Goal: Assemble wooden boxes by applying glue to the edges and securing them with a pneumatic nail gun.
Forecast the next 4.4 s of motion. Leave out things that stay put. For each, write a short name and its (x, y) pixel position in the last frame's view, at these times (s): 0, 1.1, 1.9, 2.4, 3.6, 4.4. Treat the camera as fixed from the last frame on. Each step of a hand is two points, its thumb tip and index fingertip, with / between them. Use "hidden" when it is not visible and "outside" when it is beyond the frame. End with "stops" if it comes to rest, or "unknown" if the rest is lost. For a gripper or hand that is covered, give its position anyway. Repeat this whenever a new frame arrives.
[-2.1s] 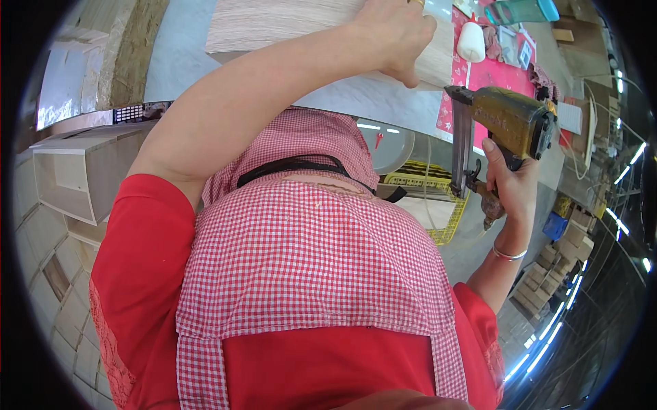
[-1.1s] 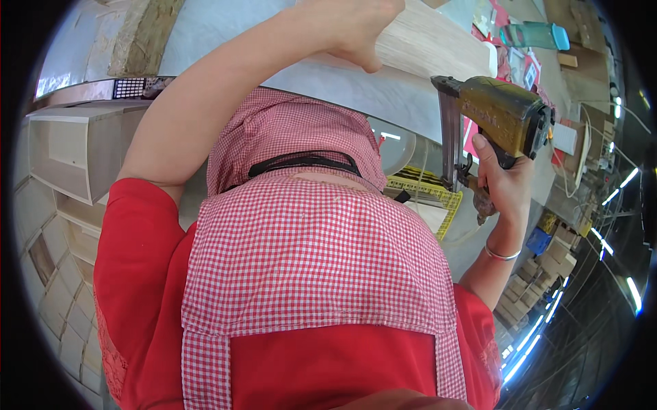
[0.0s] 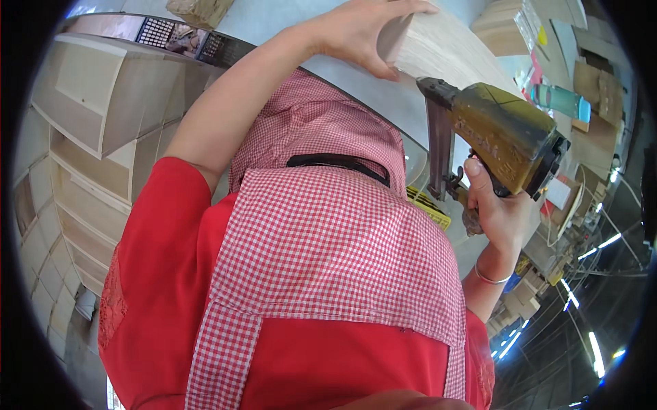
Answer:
open wooden box: (447, 56) (442, 35) (428, 43) (434, 56) outside (78, 123)
pneumatic nail gun: (498, 141) (504, 79) (505, 71) (557, 163) hidden (499, 165)
left hand: (395, 78)/(434, 4) (400, 82)/outside (397, 84)/outside (382, 70)/outside (85, 122)/(89, 95) (78, 179)/(82, 175)
right hand: (472, 158)/(481, 148) (481, 100)/(490, 98) (483, 98)/(491, 92) (547, 170)/(545, 172) (510, 147)/(510, 147) (481, 119)/(478, 103)

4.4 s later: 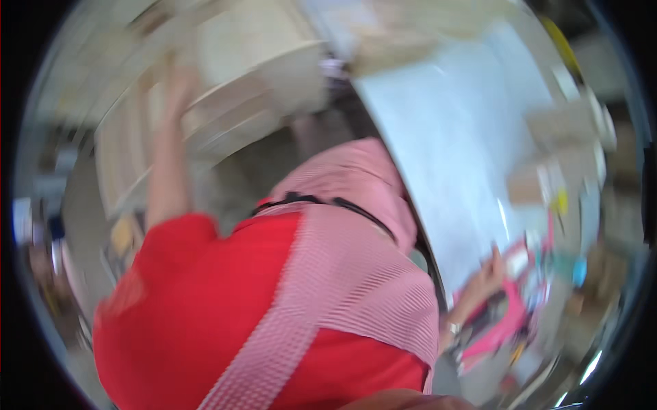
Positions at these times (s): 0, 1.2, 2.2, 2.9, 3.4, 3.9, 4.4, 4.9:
long wooden plank: hidden outside (440, 89) (419, 95) (453, 126) (451, 126) stops
small wooden end panel: hidden (532, 235) (485, 256) (471, 222) (469, 192) (464, 192) (457, 189) (470, 190)
left hand: (193, 70)/(195, 73) outside (431, 97)/(447, 87) (432, 175)/(469, 159) (450, 194)/(496, 177) (450, 190)/(493, 175) unknown
right hand: (492, 258)/(494, 246) (518, 221)/(540, 250) (471, 246)/(504, 257) (451, 227)/(491, 216) (439, 200)/(478, 177) (438, 197)/(476, 176) (438, 198)/(475, 177) (431, 209)/(480, 191)

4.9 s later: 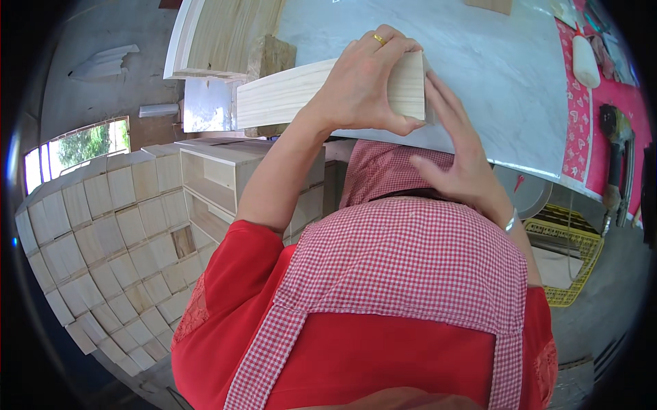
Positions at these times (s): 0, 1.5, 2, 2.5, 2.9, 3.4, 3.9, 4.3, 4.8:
right hand: (423, 152)/(431, 82) (409, 122)/(430, 54) (418, 178)/(425, 113) (421, 127)/(423, 107) (422, 128)/(419, 107) (401, 135)/(422, 65) (496, 147)/(498, 144) (445, 123)/(455, 87) (420, 127)/(423, 61)

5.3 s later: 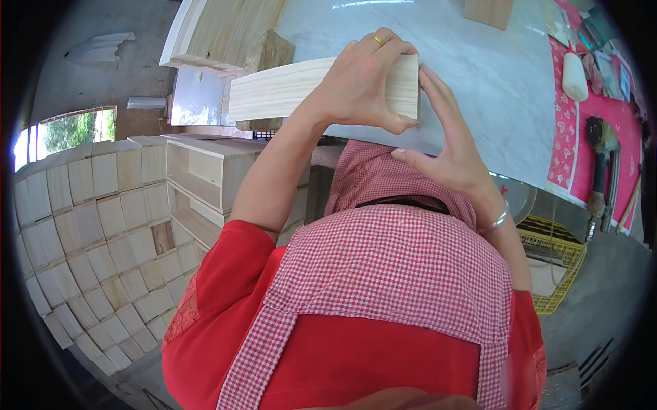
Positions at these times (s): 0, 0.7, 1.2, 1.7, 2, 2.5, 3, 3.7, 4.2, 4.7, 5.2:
pneumatic nail gun: (602, 150) (602, 150) (603, 146) (605, 143) (609, 140) (578, 114) (501, 97) (503, 84) (495, 44) (481, 31) (494, 31)
long wooden plank: (322, 88) (322, 88) (314, 89) (308, 88) (305, 86) (320, 83) (319, 87) (313, 89) (312, 86) (307, 89) (307, 93)
small wooden end panel: (419, 90) (418, 89) (411, 108) (404, 125) (403, 124) (405, 121) (401, 123) (395, 124) stops
left hand: (402, 114)/(410, 54) (407, 115)/(411, 54) (412, 112)/(416, 52) (419, 107)/(422, 48) (424, 106)/(425, 44) (427, 104)/(425, 46) (431, 104)/(421, 52) (429, 111)/(420, 44) (428, 111)/(419, 28) (428, 112)/(418, 26) (428, 114)/(419, 22)
right hand: (399, 151)/(422, 71) (483, 142)/(483, 138) (606, 164)/(600, 177) (610, 167)/(613, 168) (607, 154)/(615, 154) (573, 152)/(585, 134) (515, 139)/(517, 93) (522, 127)/(521, 88) (519, 94)/(518, 58) (508, 67)/(507, 37) (512, 59)/(525, 54)

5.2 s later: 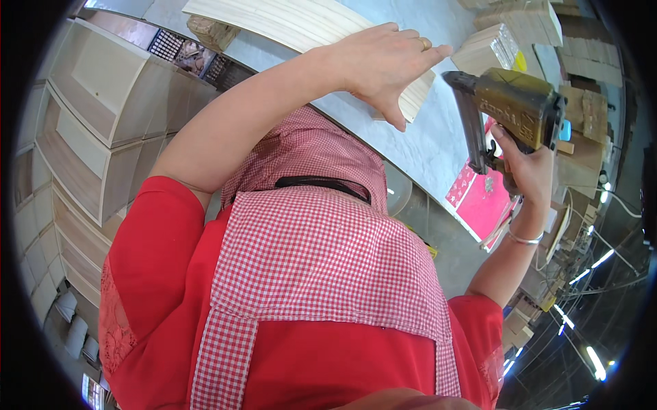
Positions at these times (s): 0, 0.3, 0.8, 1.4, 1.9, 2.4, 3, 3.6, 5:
pneumatic nail gun: (508, 111) (515, 169) (485, 187) (485, 192) stops
long wooden plank: (323, 33) (328, 31) (348, 29) (392, 76) (449, 85) stops
small wooden end panel: (380, 115) (394, 116) (416, 104) (374, 61) (339, 32) (339, 32) (339, 32) (339, 32) hidden
left hand: (395, 114)/(446, 50) (402, 102)/(442, 38) (371, 79)/(408, 17) (359, 3)/(357, 6) (465, 103)/(453, 117) (459, 100)/(457, 109) (463, 107)/(459, 116) (440, 105)/(440, 101) (316, 102)/(310, 98)
right hand: (496, 124)/(500, 124) (497, 180)/(515, 172) (477, 190)/(502, 193) (493, 138)/(491, 117) (466, 141)/(475, 96) (442, 134)/(464, 89) (443, 137)/(462, 91) (444, 146)/(458, 98) (463, 58)/(492, 86)

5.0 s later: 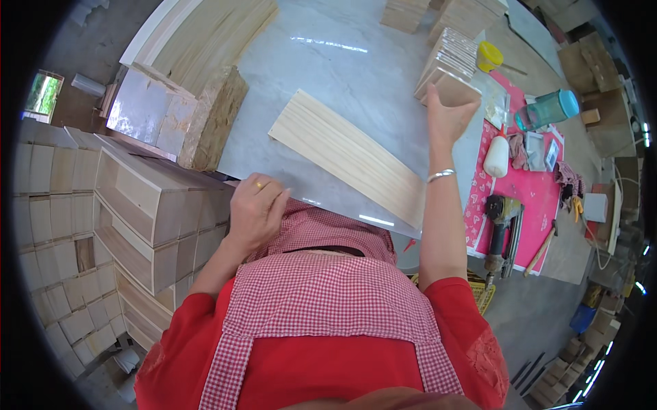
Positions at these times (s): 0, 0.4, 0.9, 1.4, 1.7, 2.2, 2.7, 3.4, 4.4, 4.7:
long wooden plank: (354, 156) (362, 155) (370, 164) (370, 162) (390, 163) (398, 164) (396, 163) (394, 163) (403, 163) (402, 160)
small wooden end panel: (454, 92) (470, 156) (463, 132) (446, 194) (419, 174) (413, 175) (413, 174) (424, 179) stops
crumpled pinkish rag: (518, 151) (518, 151) (518, 151) (518, 151) (518, 151) (518, 151) (518, 151) (518, 151) (518, 151) (504, 136)
left hand: (286, 195)/(281, 192) (386, 205)/(399, 190) (390, 211)/(414, 176) (401, 211)/(430, 170) (405, 196)/(432, 145) (406, 197)/(434, 144) unknown
right hand: (428, 86)/(473, 98) (447, 149)/(481, 156) (452, 127)/(471, 128) (434, 201)/(455, 185) (402, 184)/(433, 158) (396, 185)/(428, 157) (395, 186)/(427, 156) (400, 198)/(436, 152) (515, 168)/(521, 158) (510, 147)/(510, 145)

